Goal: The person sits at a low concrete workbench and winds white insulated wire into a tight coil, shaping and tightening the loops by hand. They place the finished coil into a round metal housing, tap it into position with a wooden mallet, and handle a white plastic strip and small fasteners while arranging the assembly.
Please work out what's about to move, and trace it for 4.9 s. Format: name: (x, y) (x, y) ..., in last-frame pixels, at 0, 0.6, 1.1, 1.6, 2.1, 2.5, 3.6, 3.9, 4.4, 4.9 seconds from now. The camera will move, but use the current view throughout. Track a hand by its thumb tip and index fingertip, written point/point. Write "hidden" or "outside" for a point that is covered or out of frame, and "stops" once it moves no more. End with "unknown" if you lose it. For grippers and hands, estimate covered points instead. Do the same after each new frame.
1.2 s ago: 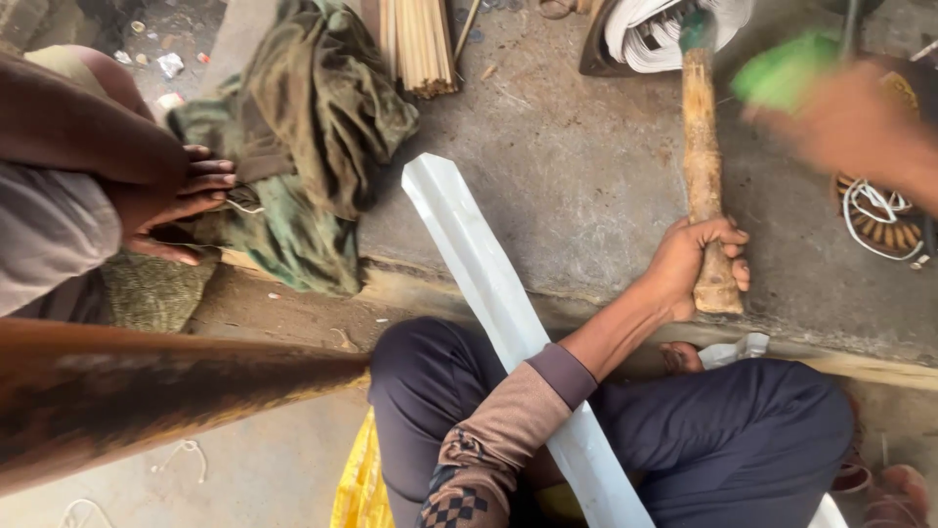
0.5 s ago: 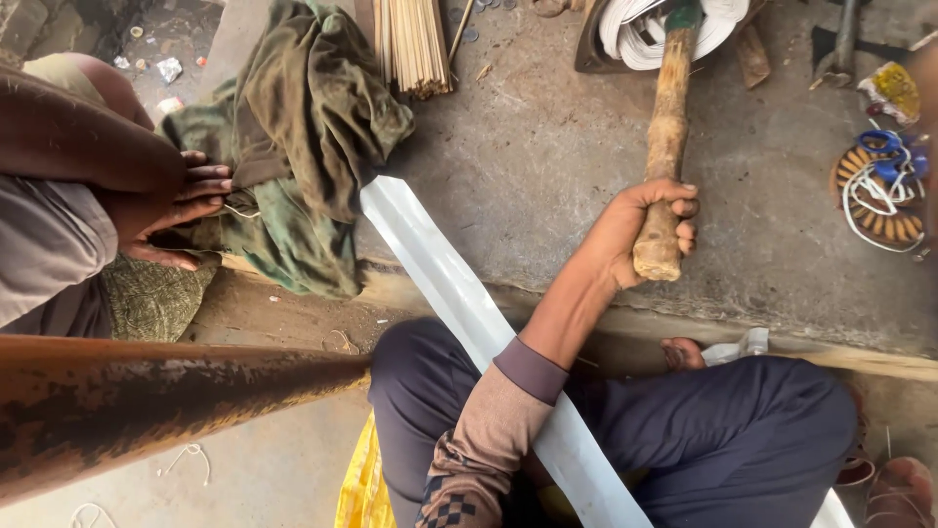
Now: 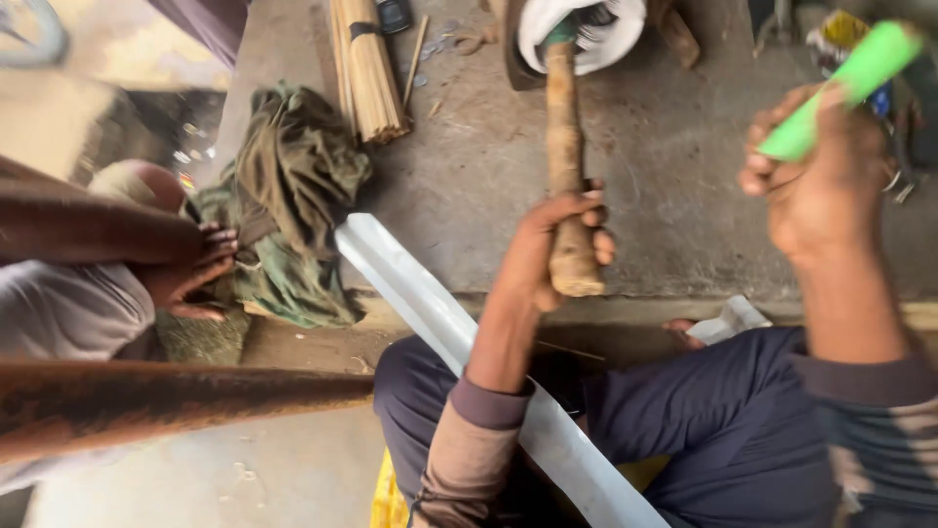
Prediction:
wooden stick with dark green tip: (564, 154) (513, 152) (522, 144) (525, 149) (556, 146) (534, 138) (381, 177) (339, 93) (374, 41) (370, 48)
hammer with green handle: (857, 76) (675, 144) (789, 121) (841, 114) (651, 110) (852, 148) (452, 215) (387, 129) (388, 90) (382, 93)
left hand: (591, 198)/(600, 193) (534, 206)/(525, 188) (538, 193)/(535, 188) (540, 188)/(540, 180) (568, 191)/(567, 179) (536, 173)/(545, 167) (457, 223)/(435, 201) (401, 145)/(374, 136) (401, 81)/(369, 53) (350, 37)/(320, 47)
right hand: (833, 92)/(787, 125) (665, 154)/(643, 172) (765, 130)/(703, 140) (881, 103)/(804, 114) (675, 124)/(626, 158) (829, 115)/(763, 123) (483, 263)/(478, 241) (485, 242)/(479, 217) (480, 252)/(474, 229) (474, 249)/(469, 231)

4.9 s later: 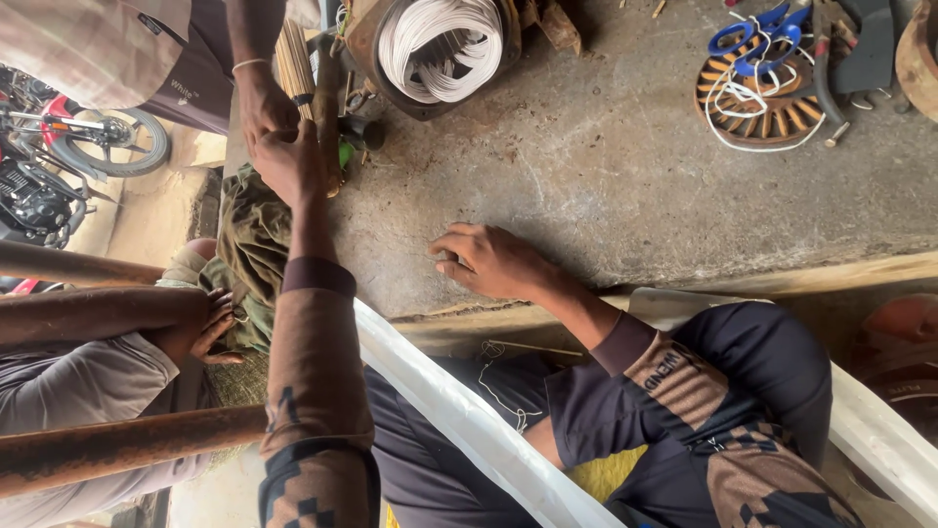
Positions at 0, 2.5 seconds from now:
left hand: (306, 108)/(289, 122) outside
right hand: (438, 269)/(436, 252) outside

